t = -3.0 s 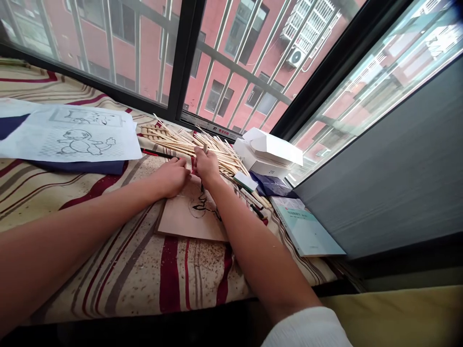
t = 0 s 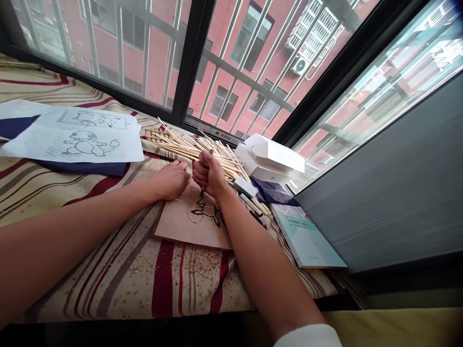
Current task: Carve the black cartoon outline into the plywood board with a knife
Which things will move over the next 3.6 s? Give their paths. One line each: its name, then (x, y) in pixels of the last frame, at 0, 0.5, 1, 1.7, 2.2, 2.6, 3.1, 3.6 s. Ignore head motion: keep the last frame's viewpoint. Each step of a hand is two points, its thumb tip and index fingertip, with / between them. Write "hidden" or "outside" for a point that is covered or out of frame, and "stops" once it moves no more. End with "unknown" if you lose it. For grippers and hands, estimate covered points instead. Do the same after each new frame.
left hand: (187, 181)/(183, 185) (187, 180)/(183, 184) (190, 181)/(188, 179) stops

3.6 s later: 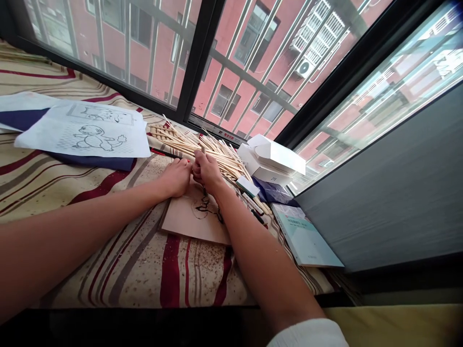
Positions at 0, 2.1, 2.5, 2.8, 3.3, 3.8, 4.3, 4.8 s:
wooden-handled carving knife: (204, 174) (208, 175) (216, 173) (222, 171) (239, 172) (233, 184) stops
left hand: (185, 179)/(191, 174) (185, 176)/(188, 176) (186, 175)/(187, 176) (186, 177)/(190, 176) (202, 189)/(188, 177) (193, 184)/(185, 181) (188, 191)/(188, 179) (188, 197)/(187, 186)

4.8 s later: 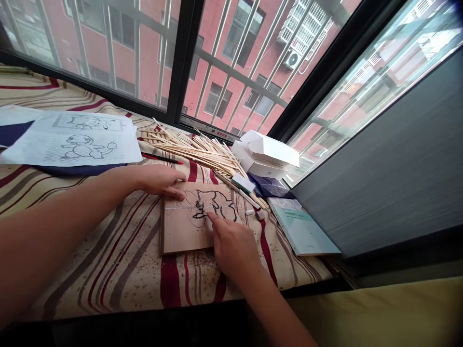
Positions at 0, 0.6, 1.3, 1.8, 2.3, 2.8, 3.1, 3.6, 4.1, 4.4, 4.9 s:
thin metal craft blade: (208, 219) (204, 213) (205, 212) (205, 213) (205, 214) (204, 216) (204, 210) hidden hidden hidden hidden
right hand: (215, 228)/(205, 209) (211, 225)/(201, 207) (212, 221)/(202, 205) (210, 221)/(200, 205) (212, 222)/(201, 207) (214, 223)/(202, 207) (211, 223)/(201, 207) (234, 193)/(228, 189) (242, 192)/(237, 189) (243, 193)/(241, 191) (247, 200)/(248, 199)

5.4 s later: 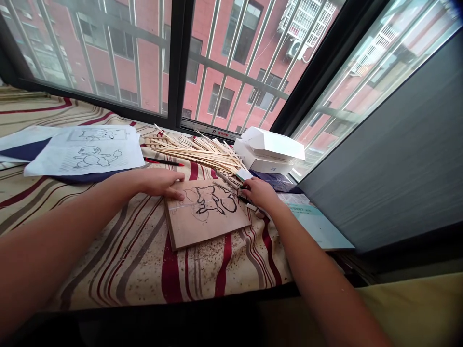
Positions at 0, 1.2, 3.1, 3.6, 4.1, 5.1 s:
right hand: (244, 190)/(245, 188) (220, 215)/(211, 206) (224, 210)/(215, 207) (224, 212)/(216, 208) (224, 214)/(215, 211) (217, 221)/(209, 212)

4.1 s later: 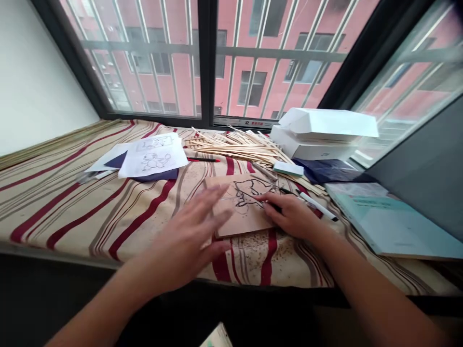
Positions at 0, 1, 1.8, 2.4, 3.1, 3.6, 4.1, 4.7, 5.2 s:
thin metal craft blade: (257, 200) (256, 205) (254, 193) (249, 187) (237, 176) (241, 191) (238, 190) (256, 191) (249, 211)
left hand: (225, 239)/(229, 212) (232, 233)/(234, 207) (231, 233)/(234, 209) (228, 233)/(234, 209) (217, 169)/(220, 174) (227, 175)/(227, 178) stops
right hand: (264, 204)/(253, 201) (257, 211)/(247, 202) (257, 196)/(245, 191) (255, 189)/(244, 188) (252, 179)/(239, 178) (258, 199)/(241, 189) (256, 199)/(240, 188) (264, 210)/(255, 189) (258, 224)/(249, 210)

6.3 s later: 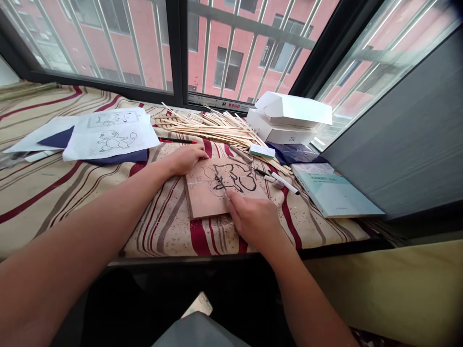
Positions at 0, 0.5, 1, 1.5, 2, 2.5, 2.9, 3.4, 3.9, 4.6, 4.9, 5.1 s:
thin metal craft blade: (226, 191) (227, 191) (228, 192) (225, 188) (226, 188) (226, 191) (224, 189) (227, 178) (234, 176) (223, 175) (230, 171) hidden
right hand: (233, 202)/(226, 191) (231, 200)/(228, 193) (232, 200)/(229, 194) (231, 199)/(228, 193) (234, 202)/(229, 196) (233, 200)/(228, 195) (230, 202)/(226, 196) (238, 188)/(232, 186) (240, 180)/(230, 178) (237, 181)/(228, 177) (242, 175)/(232, 173) (264, 161)/(255, 156)

